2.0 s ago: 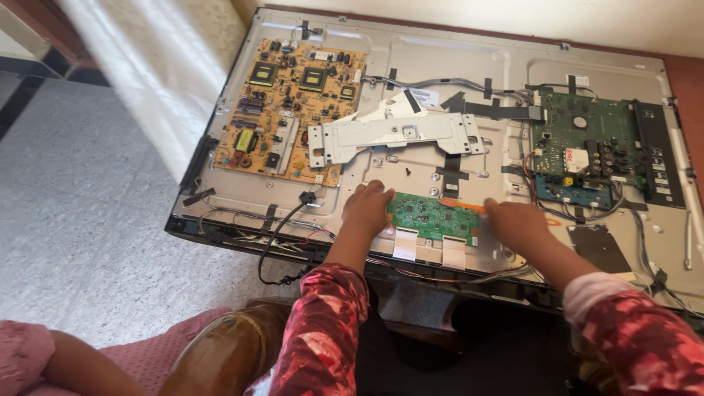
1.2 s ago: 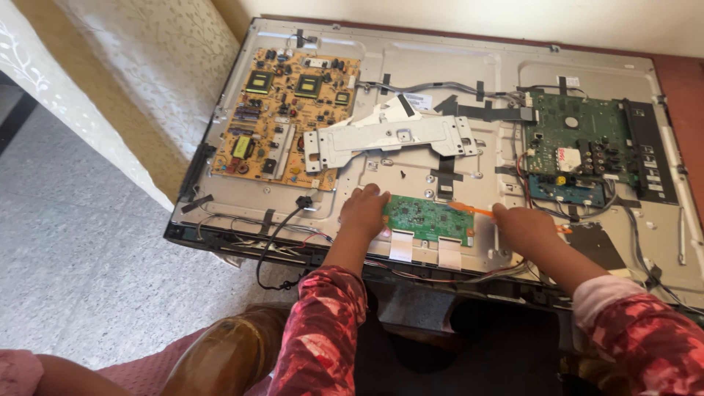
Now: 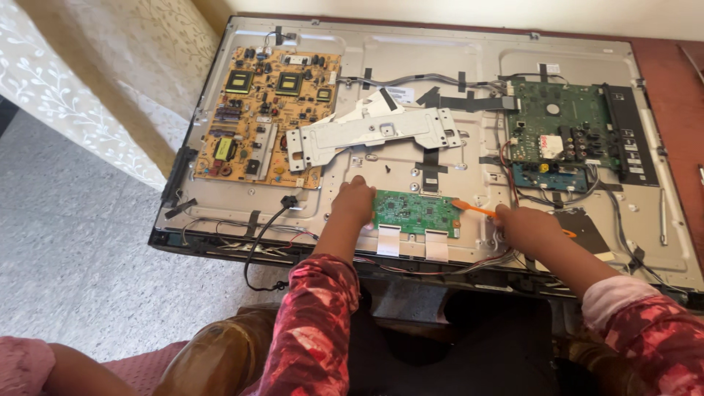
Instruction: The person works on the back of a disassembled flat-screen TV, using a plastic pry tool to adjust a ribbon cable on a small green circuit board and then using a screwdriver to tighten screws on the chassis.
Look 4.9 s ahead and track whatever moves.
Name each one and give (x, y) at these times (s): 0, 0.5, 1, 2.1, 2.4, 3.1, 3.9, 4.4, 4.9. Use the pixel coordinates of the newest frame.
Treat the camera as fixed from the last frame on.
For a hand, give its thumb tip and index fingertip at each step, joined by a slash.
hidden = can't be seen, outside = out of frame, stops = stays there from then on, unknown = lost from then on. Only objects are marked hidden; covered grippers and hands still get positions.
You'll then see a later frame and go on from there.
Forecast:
orange toothbrush: (504, 217) (497, 224) (503, 255) (423, 215) (433, 218) (445, 218) (435, 221) (425, 215) (417, 231)
left hand: (366, 228)/(374, 196) (362, 231)/(378, 189) (365, 219)/(379, 182) (367, 224)/(372, 196) (369, 223)/(372, 194) (366, 225)/(371, 197) stops
right hand: (495, 223)/(503, 220) (489, 227)/(495, 226) (502, 262)/(497, 239) (434, 226)/(420, 204) (443, 228)/(425, 206) (442, 230)/(431, 215) (435, 225)/(426, 217) (433, 222)/(414, 207) (425, 237)/(410, 219)

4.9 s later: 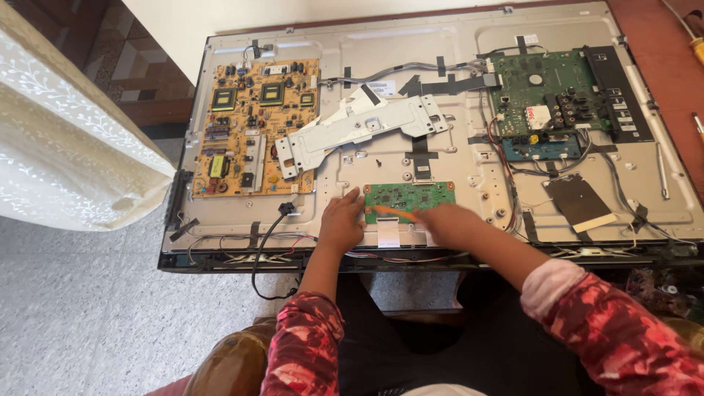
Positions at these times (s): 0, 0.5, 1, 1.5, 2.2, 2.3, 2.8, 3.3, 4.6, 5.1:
orange toothbrush: (418, 219) (418, 212) (390, 231) (379, 242) (381, 238) (379, 231) (396, 243) (465, 231) (461, 213) (457, 234)
right hand: (427, 224)/(410, 208) (424, 223)/(413, 205) (395, 245)/(399, 222) (383, 262)/(392, 243) (385, 258)/(393, 229) (382, 248)/(391, 221) (403, 265)/(411, 237) (476, 252)/(474, 226) (457, 220)/(464, 218) (456, 247)/(460, 234)

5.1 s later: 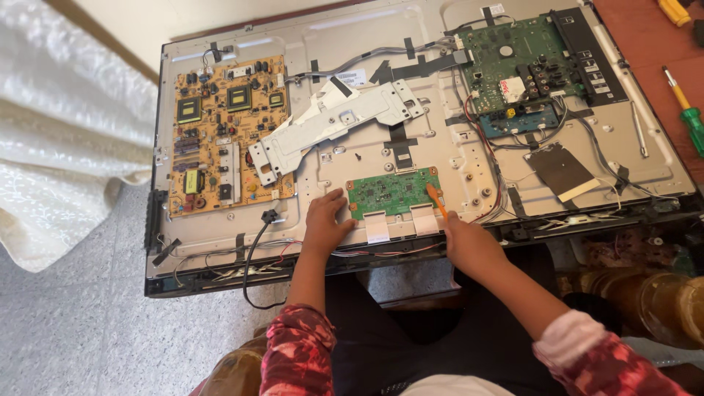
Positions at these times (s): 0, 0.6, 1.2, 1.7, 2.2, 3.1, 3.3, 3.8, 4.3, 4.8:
orange toothbrush: (447, 217) (448, 222) (456, 231) (447, 193) (456, 228) (425, 188) (428, 182) (420, 192) (413, 191) (439, 206)
right hand: (447, 229)/(450, 216) (446, 233)/(451, 221) (453, 241)/(456, 237) (442, 199)/(448, 198) (454, 244)/(460, 232) (439, 211)/(418, 186) (439, 202)/(418, 182) (443, 200)/(411, 182) (425, 203)/(406, 179) (459, 220)/(442, 195)

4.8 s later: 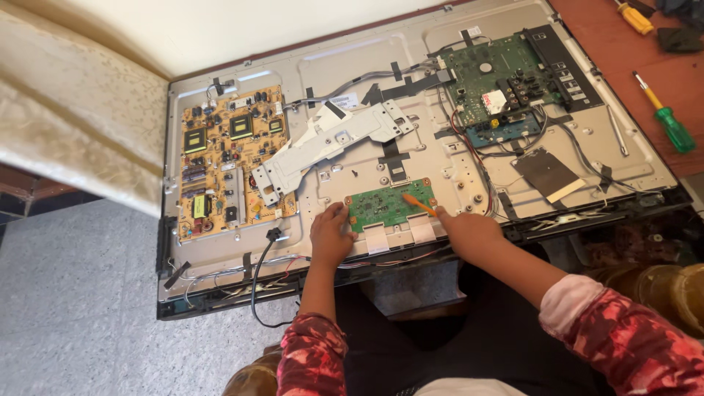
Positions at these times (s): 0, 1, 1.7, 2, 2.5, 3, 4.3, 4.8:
orange toothbrush: (438, 216) (420, 199) (446, 211) (469, 189) (385, 215) (456, 218) (486, 193) (486, 193)
silver metal cover bracket: (334, 143) (334, 143) (334, 143) (334, 143) (334, 143) (334, 143) (376, 189) (384, 198)
left hand: (359, 233)/(350, 200) (356, 235)/(349, 203) (355, 233)/(349, 200) (356, 233)/(349, 201) (357, 233)/(346, 202) (359, 230)/(349, 202) (311, 246)/(301, 187) (314, 261)/(308, 203)
right hand: (459, 228)/(440, 205) (428, 206)/(409, 191) (458, 219)/(437, 203) (478, 192)/(456, 183) (394, 221)/(377, 206) (468, 230)/(457, 214) (466, 222)/(456, 155) (462, 225)/(444, 166)

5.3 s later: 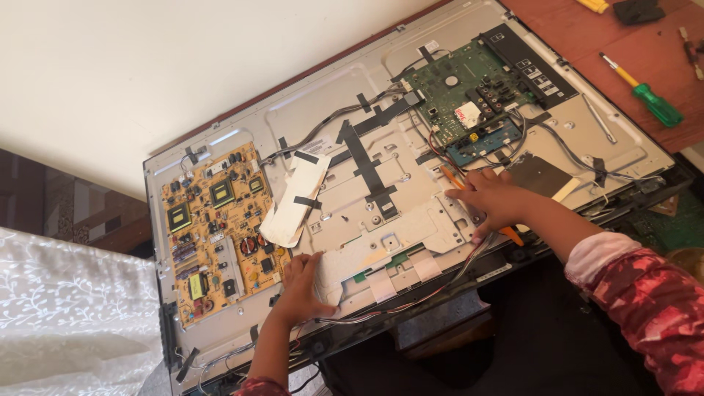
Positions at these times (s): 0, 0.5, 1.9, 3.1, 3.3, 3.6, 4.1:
left hand: (334, 314)/(319, 253) (334, 323)/(319, 258) (327, 326)/(315, 260) (312, 311)/(301, 257) (314, 317)/(304, 261) (315, 331)/(311, 263) (315, 325)/(314, 266)
right hand: (478, 246)/(448, 196) (485, 255)/(453, 201) (487, 250)/(453, 200) (495, 245)/(457, 195) stops

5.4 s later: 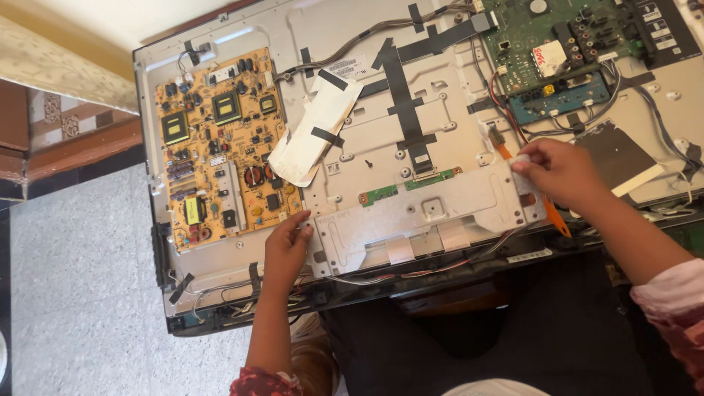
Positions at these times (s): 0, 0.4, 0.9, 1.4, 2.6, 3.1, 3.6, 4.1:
orange toothbrush: (532, 187) (532, 187) (532, 187) (532, 187) (532, 187) (532, 187) (532, 187) (558, 159)
silver metal cover bracket: (424, 212) (429, 208) (425, 208) (423, 206) (416, 201) (412, 198) stops
left hand: (311, 229)/(307, 212) (320, 220)/(309, 207) (316, 220)/(311, 212) (328, 263)/(315, 211) (321, 260)/(312, 220) (317, 241)/(309, 235) stops
right hand: (513, 165)/(519, 158) (520, 162)/(531, 154) (509, 165)/(529, 158) (520, 213)/(509, 152) (517, 208)/(509, 166) (513, 206)/(511, 185) (529, 199)/(531, 182) (560, 178)/(572, 157)

